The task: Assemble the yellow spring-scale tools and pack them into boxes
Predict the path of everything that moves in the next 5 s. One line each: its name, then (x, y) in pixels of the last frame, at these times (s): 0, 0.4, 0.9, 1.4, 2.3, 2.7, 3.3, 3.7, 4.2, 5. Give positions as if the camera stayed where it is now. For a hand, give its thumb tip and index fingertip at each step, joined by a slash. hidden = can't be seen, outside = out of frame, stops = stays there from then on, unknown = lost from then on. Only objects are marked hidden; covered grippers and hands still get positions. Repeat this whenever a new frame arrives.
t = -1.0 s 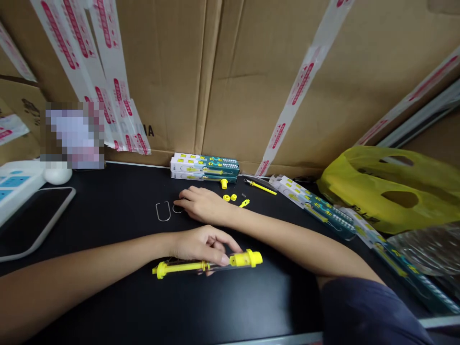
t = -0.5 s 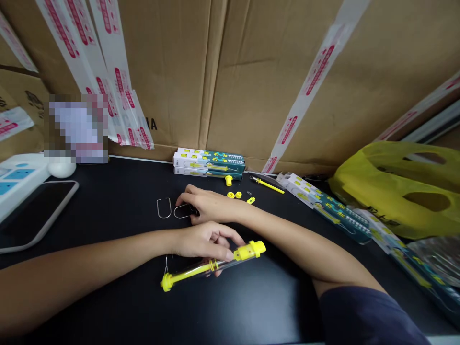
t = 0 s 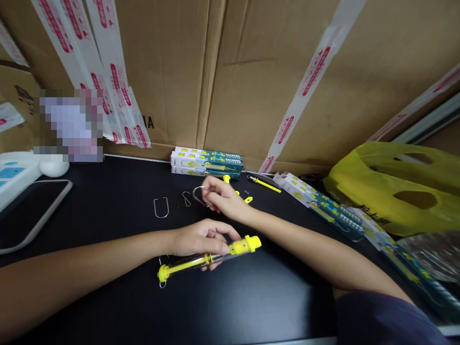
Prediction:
yellow spring scale with clear tube: (210, 259) (215, 249) (213, 255) (209, 257) (213, 259) (212, 258) (213, 248) (213, 248) (212, 243) (211, 244)
U-shaped wire handle: (202, 196) (256, 219) (260, 232) (260, 231) (255, 217) (256, 220) (258, 217) (256, 221) (258, 219) (262, 215)
left hand: (237, 252)/(240, 246) (240, 226)/(236, 224) (241, 231)/(234, 231) (241, 234)/(232, 234) (240, 219)/(231, 228) (236, 217)/(230, 228) (239, 215)/(236, 226) (236, 215)/(233, 227) (235, 216)/(238, 233) (235, 218)/(211, 246)
right hand: (207, 199)/(208, 197) (254, 217)/(258, 235) (258, 221)/(260, 233) (257, 224)/(273, 241) (239, 227)/(243, 234) (240, 227)/(243, 235) (244, 225)/(247, 232) (240, 226)/(244, 232) (243, 230)/(244, 235) (247, 231)/(250, 235)

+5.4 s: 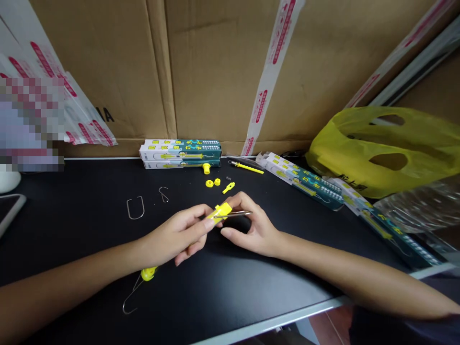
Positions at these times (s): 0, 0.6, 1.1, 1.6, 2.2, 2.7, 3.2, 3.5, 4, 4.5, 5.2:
yellow spring scale with clear tube: (195, 233) (207, 231) (210, 235) (187, 247) (188, 245) (187, 245) (200, 226) (208, 228) (200, 229) (207, 222) (237, 194)
U-shaped wire handle: (234, 215) (239, 233) (236, 236) (225, 205) (218, 200) (218, 200) (233, 213) (235, 223) (237, 204) (223, 202) (246, 181)
left hand: (216, 220)/(215, 230) (217, 237)/(213, 243) (220, 238)/(213, 253) (211, 212)/(215, 236) (213, 212)/(214, 229) (214, 212)/(214, 228) (216, 224)/(216, 230) (217, 233)/(216, 235) (212, 216)/(216, 223) (219, 222)/(215, 211) (220, 235)/(223, 210)
right hand: (222, 230)/(224, 215) (221, 240)/(215, 223) (223, 247)/(216, 230) (227, 211)/(224, 213) (217, 217)/(223, 230) (216, 212)/(221, 226) (226, 224)/(220, 211) (226, 234)/(220, 221) (229, 210)/(225, 197) (226, 202)/(216, 194) (252, 171)/(235, 170)

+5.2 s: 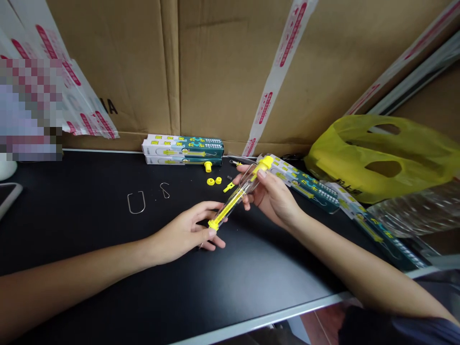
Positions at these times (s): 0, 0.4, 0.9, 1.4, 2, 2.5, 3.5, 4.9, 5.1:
yellow spring scale with clear tube: (240, 193) (261, 177) (225, 213) (224, 212) (208, 191) (198, 169) (227, 211) (205, 244) (220, 208)
U-shaped wire handle: (249, 180) (269, 164) (233, 200) (233, 196) (215, 181) (201, 160) (231, 205) hidden hidden
long white and teal box: (299, 186) (299, 186) (299, 186) (299, 186) (295, 182) (299, 170) (280, 223) (272, 230) (276, 212)
left hand: (222, 232)/(225, 208) (224, 239)/(230, 210) (225, 230)/(219, 200) (218, 220)/(220, 207) (207, 200)/(204, 197) (200, 182)/(198, 179) (221, 222)/(226, 214) (219, 244)/(221, 218) (212, 210)/(210, 197)
right hand: (257, 171)/(239, 169) (277, 150)/(259, 155) (242, 190)/(238, 187) (259, 182)/(237, 185) (276, 173)/(284, 164) (274, 165)/(278, 156) (223, 230)/(234, 209) (219, 243)/(211, 224) (232, 221)/(229, 205)

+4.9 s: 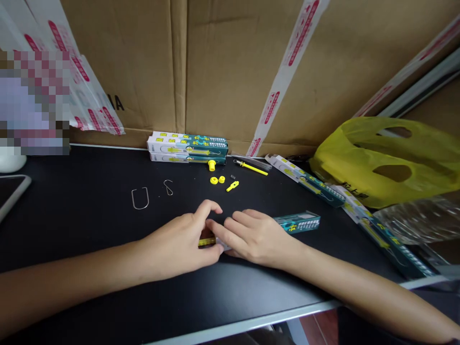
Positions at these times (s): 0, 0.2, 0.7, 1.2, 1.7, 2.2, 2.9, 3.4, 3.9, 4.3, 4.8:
yellow spring scale with clear tube: (207, 241) (223, 206) (228, 208) (218, 215) (219, 201) (218, 221) (222, 215) hidden hidden hidden hidden
long white and teal box: (275, 230) (280, 212) (277, 213) (271, 219) (272, 206) (267, 217) (270, 215) (266, 226) (265, 225) stops
left hand: (221, 242)/(224, 216) (215, 208)/(213, 195) (215, 211)/(216, 204) (213, 221)/(214, 214) (205, 205)/(208, 199) (217, 226)/(218, 221) (210, 211)/(213, 213) (215, 224)/(216, 231) (215, 222)/(214, 230) (216, 230)/(220, 199) (208, 221)/(212, 219)
right hand: (221, 241)/(214, 222) (235, 220)/(232, 203) (236, 222)/(227, 196) (224, 235)/(224, 202) (234, 215)/(235, 201) (225, 234)/(227, 214) (229, 227)/(231, 209) (223, 241)/(226, 219) (221, 242)/(224, 219) (228, 227)/(229, 208) (224, 233)/(226, 217)

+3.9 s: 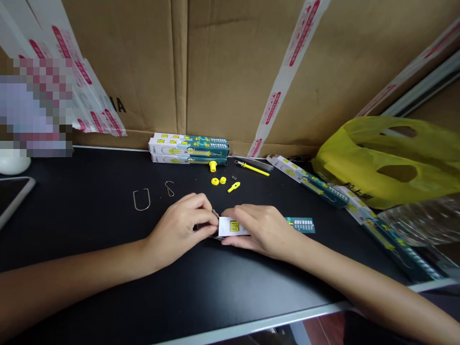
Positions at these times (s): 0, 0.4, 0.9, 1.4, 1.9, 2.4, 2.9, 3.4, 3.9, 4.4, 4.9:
long white and teal box: (267, 226) (268, 221) (265, 223) (265, 224) (265, 222) (264, 224) (260, 224) (254, 223) (226, 182) (215, 183) (197, 124)
left hand: (216, 224)/(216, 231) (217, 232)/(221, 200) (209, 223)/(213, 220) (212, 226)/(211, 225) (215, 216)/(206, 217) (217, 220)/(209, 224) (220, 233)/(219, 212) (212, 229)/(212, 217) (188, 170)/(191, 149) (179, 155)/(173, 152) (151, 124)/(153, 115)
right hand: (222, 244)/(225, 220) (229, 229)/(230, 210) (226, 235)/(228, 218) (225, 236)/(226, 218) (226, 233)/(227, 216) (225, 235)/(224, 218) (221, 235)/(221, 216) (285, 205)/(289, 212) (260, 203)/(253, 198) (243, 213)/(241, 211) (232, 144)/(239, 139)

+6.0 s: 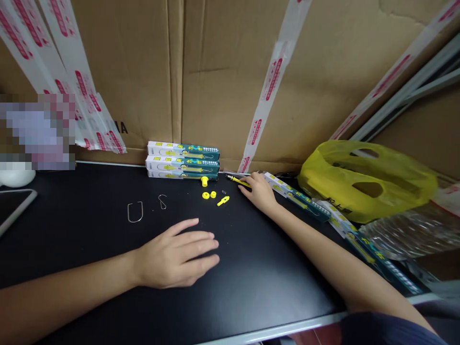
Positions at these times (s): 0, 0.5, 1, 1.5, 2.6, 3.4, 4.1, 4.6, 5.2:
yellow rod with spring: (241, 182) (207, 211) (200, 217) (197, 224) (193, 217) (189, 219) (189, 217) (191, 229) (202, 254)
round yellow end cap: (206, 196) (206, 196) (206, 196) (206, 196) (207, 214) (192, 217) hidden hidden hidden
left hand: (201, 267)/(218, 268) (198, 247)/(212, 241) (189, 222)/(190, 222) (193, 226)/(192, 228) (189, 220)/(188, 224) (194, 225)/(197, 215) (181, 221)/(188, 223) (193, 231)/(195, 229) (198, 253)/(201, 250)
right hand: (241, 185)/(241, 184) (217, 210)/(218, 210) (213, 215)/(214, 216) (211, 201)/(208, 190) (209, 221)/(208, 214) (221, 195)/(216, 197) (222, 195)/(217, 201) (204, 229)/(208, 233) (181, 213)/(174, 208)

